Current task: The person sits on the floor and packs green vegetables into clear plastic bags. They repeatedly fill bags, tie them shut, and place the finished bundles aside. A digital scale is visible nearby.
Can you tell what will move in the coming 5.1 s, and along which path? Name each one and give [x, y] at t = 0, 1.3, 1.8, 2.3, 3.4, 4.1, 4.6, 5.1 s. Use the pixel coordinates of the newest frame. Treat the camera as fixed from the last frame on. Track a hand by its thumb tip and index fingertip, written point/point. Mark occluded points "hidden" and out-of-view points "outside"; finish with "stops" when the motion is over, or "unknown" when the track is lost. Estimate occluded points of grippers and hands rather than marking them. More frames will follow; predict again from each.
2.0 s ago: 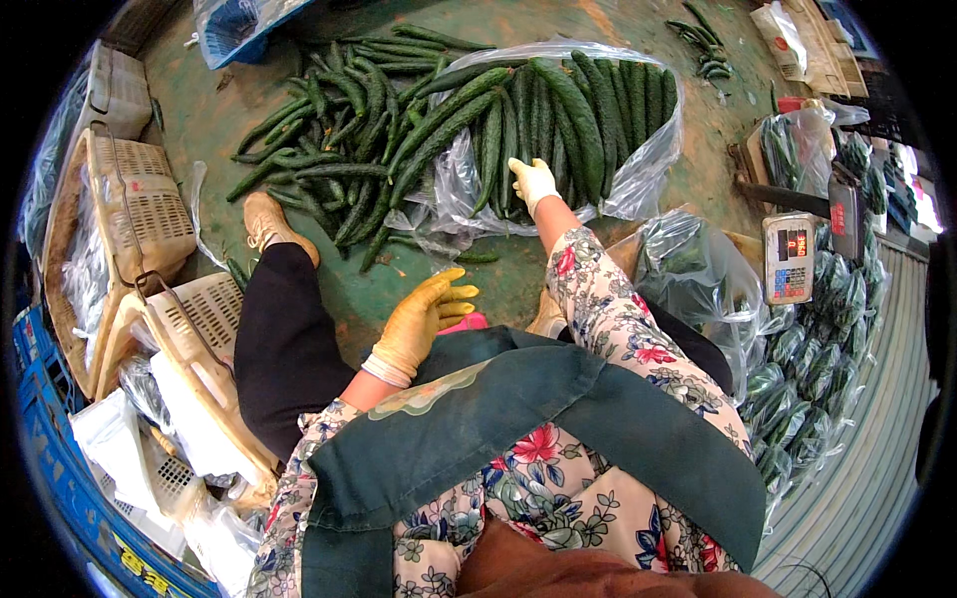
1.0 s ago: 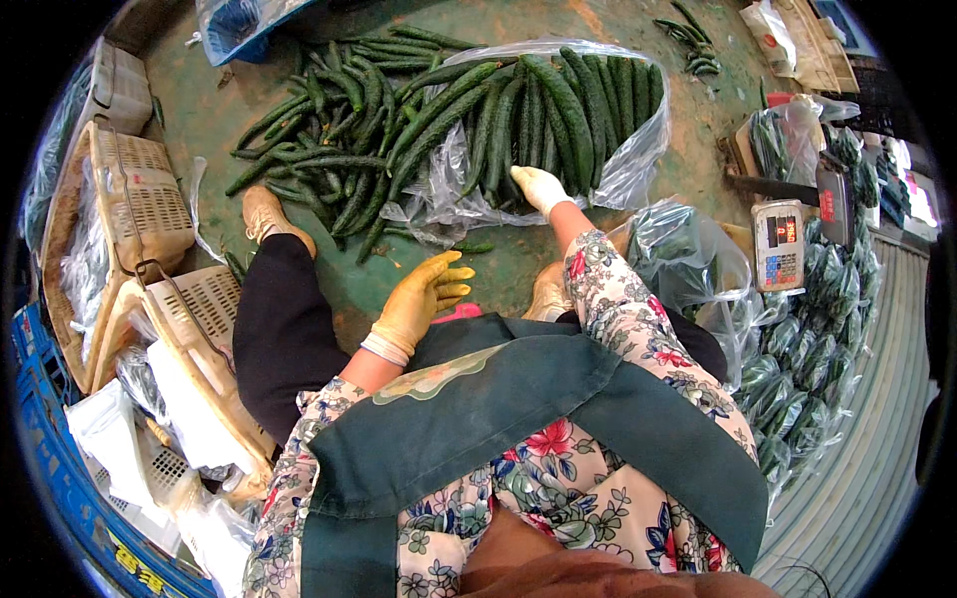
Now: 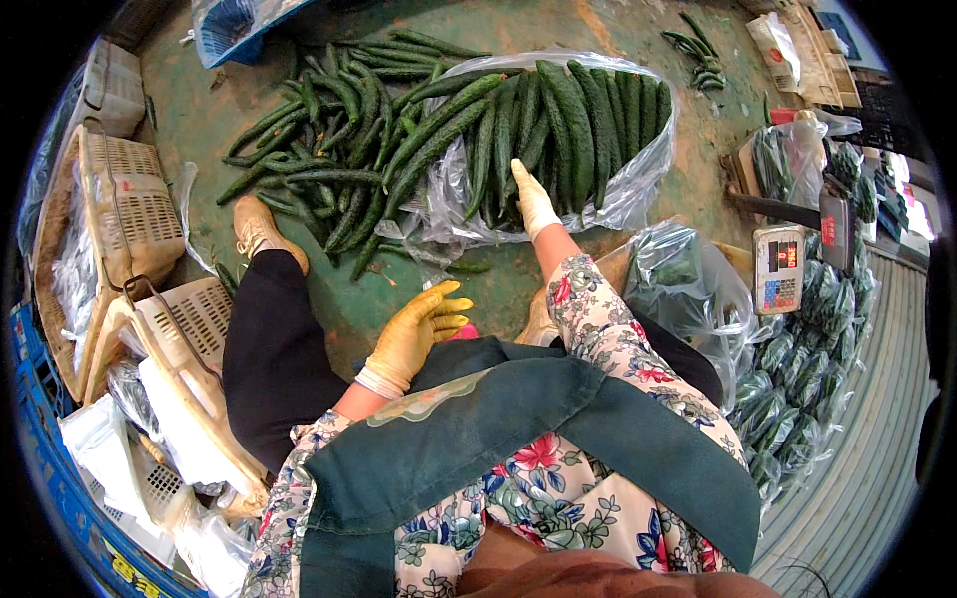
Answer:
long dark green cucumber: [481, 157] [468, 237] [391, 268] [387, 257] [383, 267] [278, 309] [259, 304] [295, 307]
thick lighter green cucumber: [574, 127] [574, 127] [574, 127] [573, 122] [395, 289] [493, 212] stops
long curved cucumber: [431, 149] [431, 149] [431, 149] [431, 149] [431, 149] [393, 188] [403, 187] hidden
long bumpy cucumber: [438, 118] [438, 118] [438, 118] [438, 118] [438, 118] [438, 118] [452, 112] [513, 118]
left hand: [435, 293]/[460, 286] [422, 258]/[435, 250] [407, 259]/[424, 253] [419, 269]/[440, 253] [399, 256]/[413, 249] [293, 293]/[314, 256] [284, 293]/[306, 261] [311, 291]/[338, 260]
right hand: [518, 165]/[518, 174] [449, 289]/[435, 273] [554, 206]/[551, 200] [563, 183]/[589, 179] [453, 301]/[442, 317] [435, 178]/[418, 157] [434, 164]/[416, 162] [571, 163]/[540, 152]

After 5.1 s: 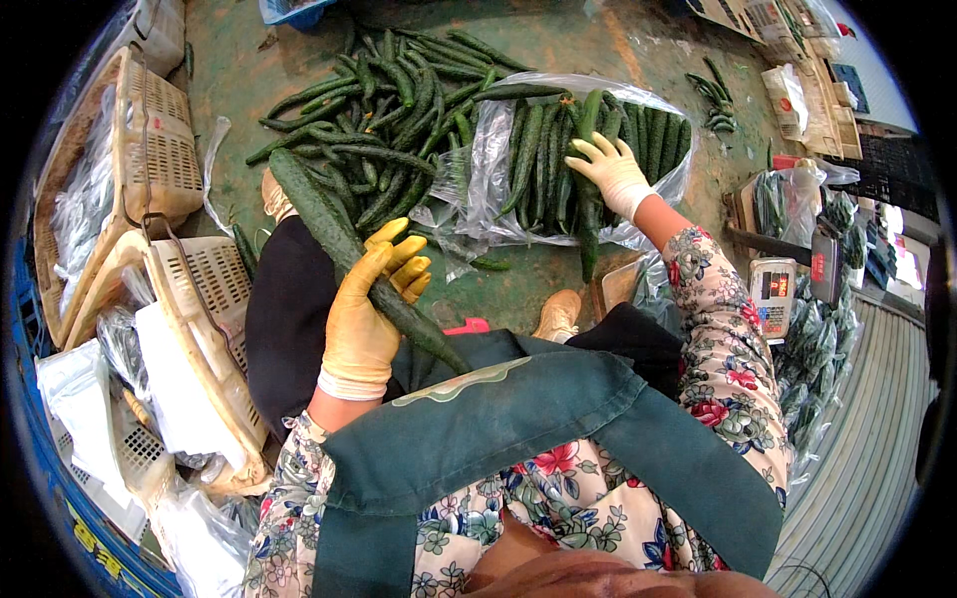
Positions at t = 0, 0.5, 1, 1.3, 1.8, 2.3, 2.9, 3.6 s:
tapered green cucumber: [525, 154] [531, 151] [616, 143] [616, 155] stops
right hand: [600, 178]/[574, 164] [509, 188]/[526, 192] [610, 179]/[627, 167] [506, 201]/[515, 196] [487, 211]/[489, 206] [494, 203]/[502, 202] [485, 179]/[504, 174] [489, 166]/[493, 165]

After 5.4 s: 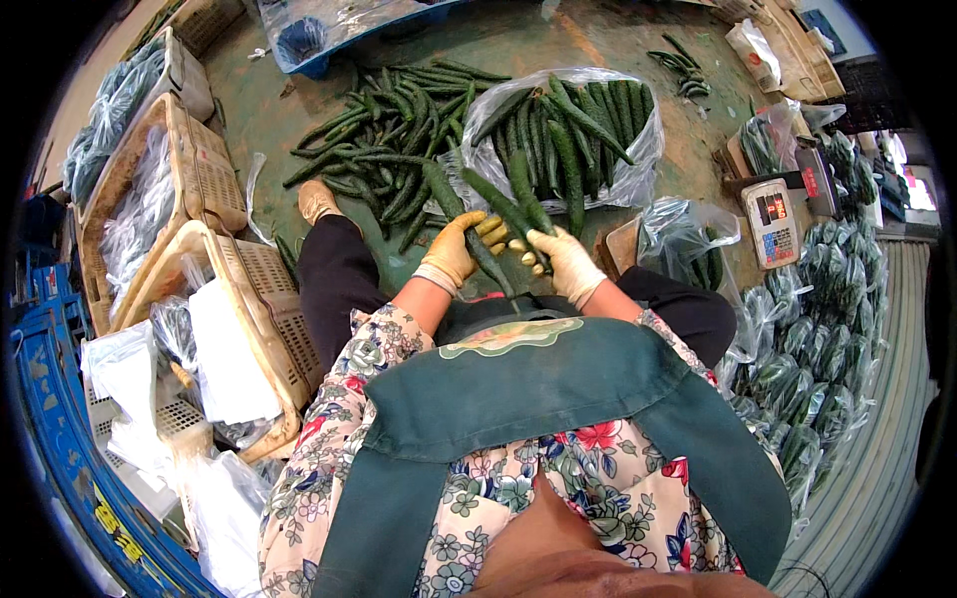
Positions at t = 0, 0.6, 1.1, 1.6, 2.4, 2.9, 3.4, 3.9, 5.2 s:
long dark green cucumber: [465, 227] [456, 206] [671, 164] [797, 374] [674, 262] [708, 268] hidden hidden hidden
green cucumber: [526, 194] [479, 191] [702, 206] [804, 343] [693, 252] [723, 253] hidden hidden hidden
slender green cucumber: [498, 202] hidden hidden hidden hidden hidden [546, 132] stops
tapered green cucumber: [591, 127] [591, 127] [591, 127] [591, 127] [591, 127] [591, 127] [591, 127] [583, 127] [563, 118]
small clear bag of cucumbers: [688, 247] [688, 247] [688, 247] [688, 247] [678, 271] [679, 262] stops
left hand: [477, 212]/[486, 213] [480, 203]/[491, 193] [633, 254]/[651, 169] [681, 245]/[659, 187] [720, 224]/[718, 228] [690, 206]/[679, 196] [480, 196]/[482, 201] [476, 219]/[478, 228] [495, 194]/[497, 205]
right hand: [531, 231]/[527, 229] [499, 263]/[494, 275] [659, 216]/[652, 179] [785, 336]/[810, 325] [685, 291]/[717, 276] [715, 285]/[726, 268] [653, 164]/[652, 149] [578, 165]/[578, 172] [534, 188]/[540, 191]

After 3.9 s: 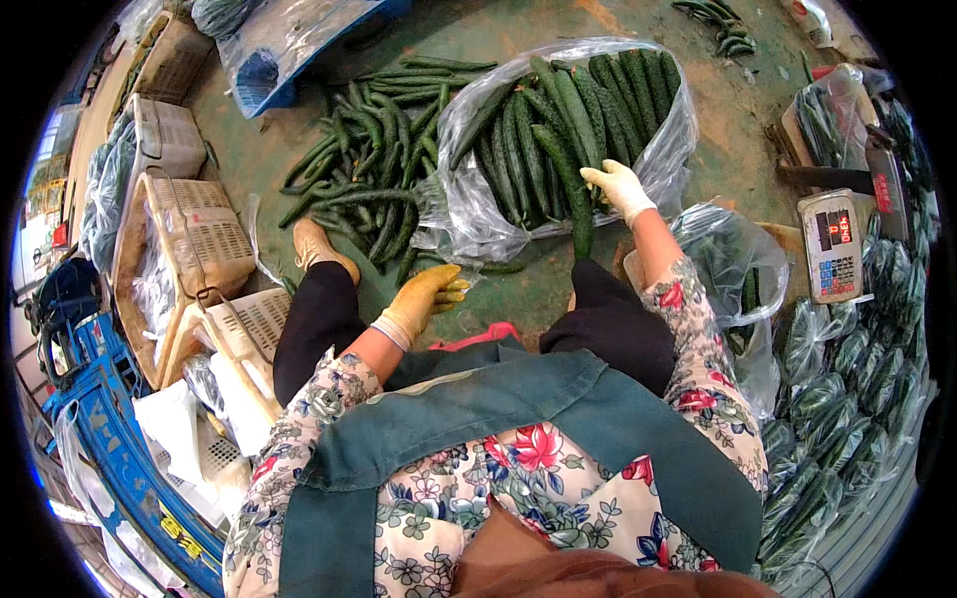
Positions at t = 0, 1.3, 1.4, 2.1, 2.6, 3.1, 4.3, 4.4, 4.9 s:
thick lighter green cucumber: [573, 185] [573, 185] [573, 185] [573, 185] [573, 185] [574, 179] [862, 428] [857, 434] [724, 266]
tapered green cucumber: [582, 123] [541, 126] [527, 129] [527, 129] [527, 129] [527, 129] hidden hidden hidden
thick bumpy dark cucumber: hidden [592, 124] [592, 124] [589, 117] [511, 161] [510, 162] hidden hidden hidden
small clear bag of cucumbers: [725, 277] [725, 277] [725, 277] [725, 277] [725, 277] [725, 277] [725, 277] [725, 277] [733, 316]
left hand: [451, 267]/[460, 270] [471, 234]/[481, 239] [474, 235]/[483, 241] [479, 244]/[487, 249] [478, 235]/[487, 241] [482, 236]/[492, 240] [751, 284]/[733, 228] [746, 275]/[735, 239] [781, 277]/[779, 280]
right hand: [582, 172]/[587, 176] [527, 210]/[538, 209] [540, 217]/[548, 214] [583, 171]/[617, 142] [550, 192]/[564, 160] [583, 237]/[597, 222] [840, 398]/[849, 369] [820, 397]/[835, 373] [719, 283]/[733, 269]

